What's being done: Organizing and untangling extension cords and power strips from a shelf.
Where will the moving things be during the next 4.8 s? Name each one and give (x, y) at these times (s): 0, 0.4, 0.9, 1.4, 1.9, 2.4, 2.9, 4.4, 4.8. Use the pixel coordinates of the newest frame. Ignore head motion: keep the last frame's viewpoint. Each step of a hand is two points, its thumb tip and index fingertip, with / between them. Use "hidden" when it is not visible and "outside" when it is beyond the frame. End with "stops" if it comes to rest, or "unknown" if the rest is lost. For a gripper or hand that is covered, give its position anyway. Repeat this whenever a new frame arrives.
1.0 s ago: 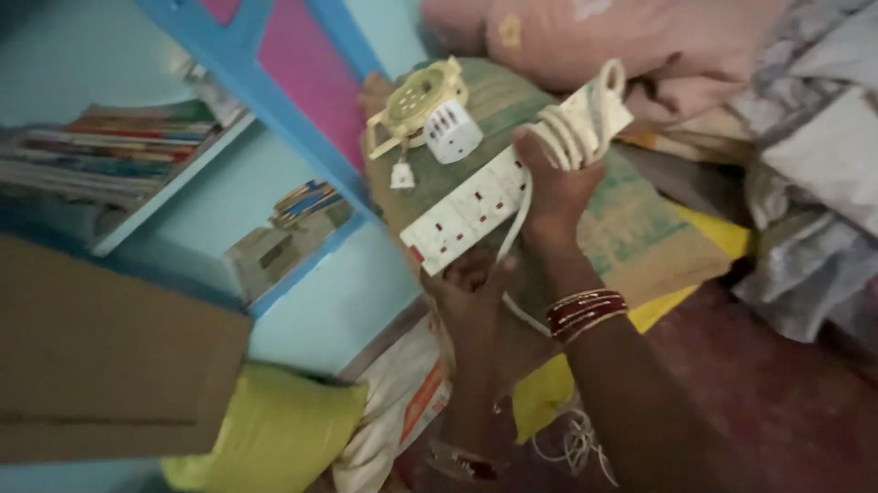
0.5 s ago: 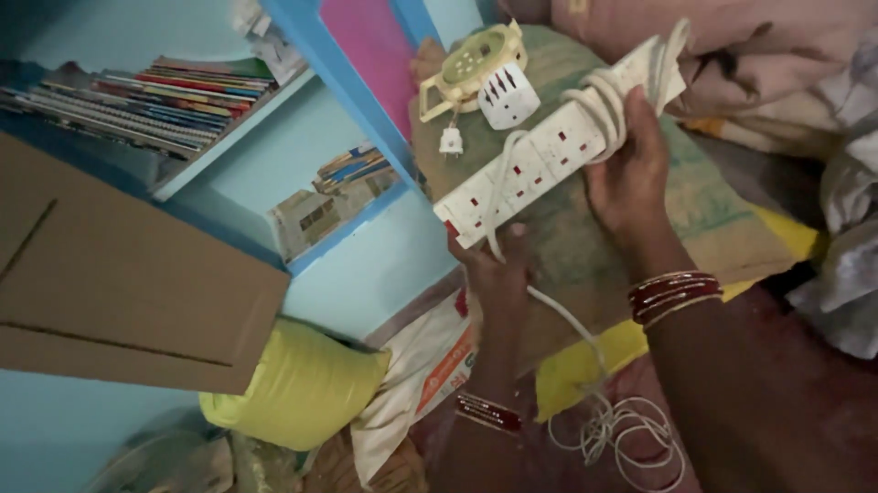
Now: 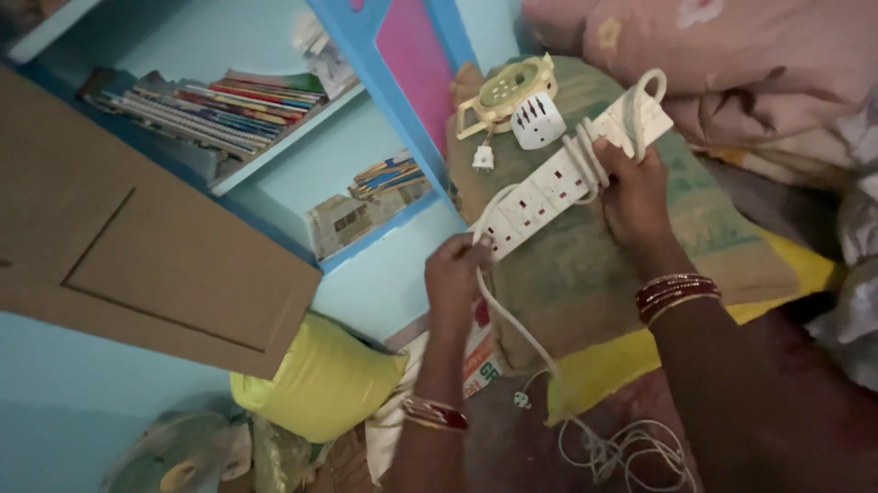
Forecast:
white power strip with cord: (569, 178) (502, 223) (458, 230) (447, 218) (390, 276) (389, 368) (350, 362) (301, 348) (313, 350)
left hand: (483, 240)/(488, 242) (454, 229)/(454, 245) (428, 218)/(433, 223) (490, 263)/(490, 251) (445, 319)/(454, 319) (360, 391)/(356, 361) (315, 418)/(316, 420) (348, 363)/(251, 340) (296, 382)/(269, 341)
right hand: (602, 143)/(603, 132) (522, 204)/(526, 174) (486, 218)/(486, 199) (496, 195)/(485, 198) (437, 211)/(424, 223) (300, 300)/(303, 318) (297, 334)/(303, 316) (317, 289)/(310, 307) (317, 287)/(313, 299)

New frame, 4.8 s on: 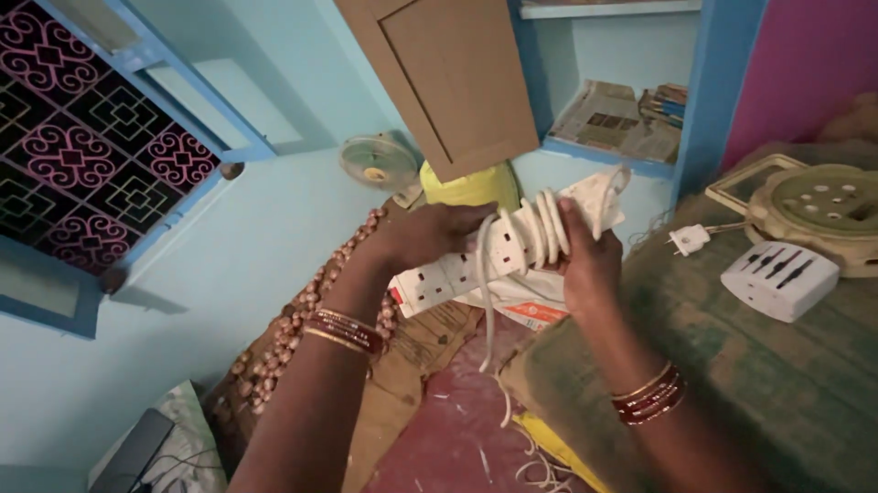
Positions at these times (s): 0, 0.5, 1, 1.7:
white power strip with cord: (509, 246) (505, 218) (514, 236) (533, 265)
left hand: (474, 253)/(493, 204) (493, 229)/(500, 175) (511, 243)/(509, 190) (524, 277)/(515, 246)
right hand: (569, 205)/(556, 208) (566, 208)/(554, 203) (582, 216)/(544, 207) (564, 245)/(555, 234)

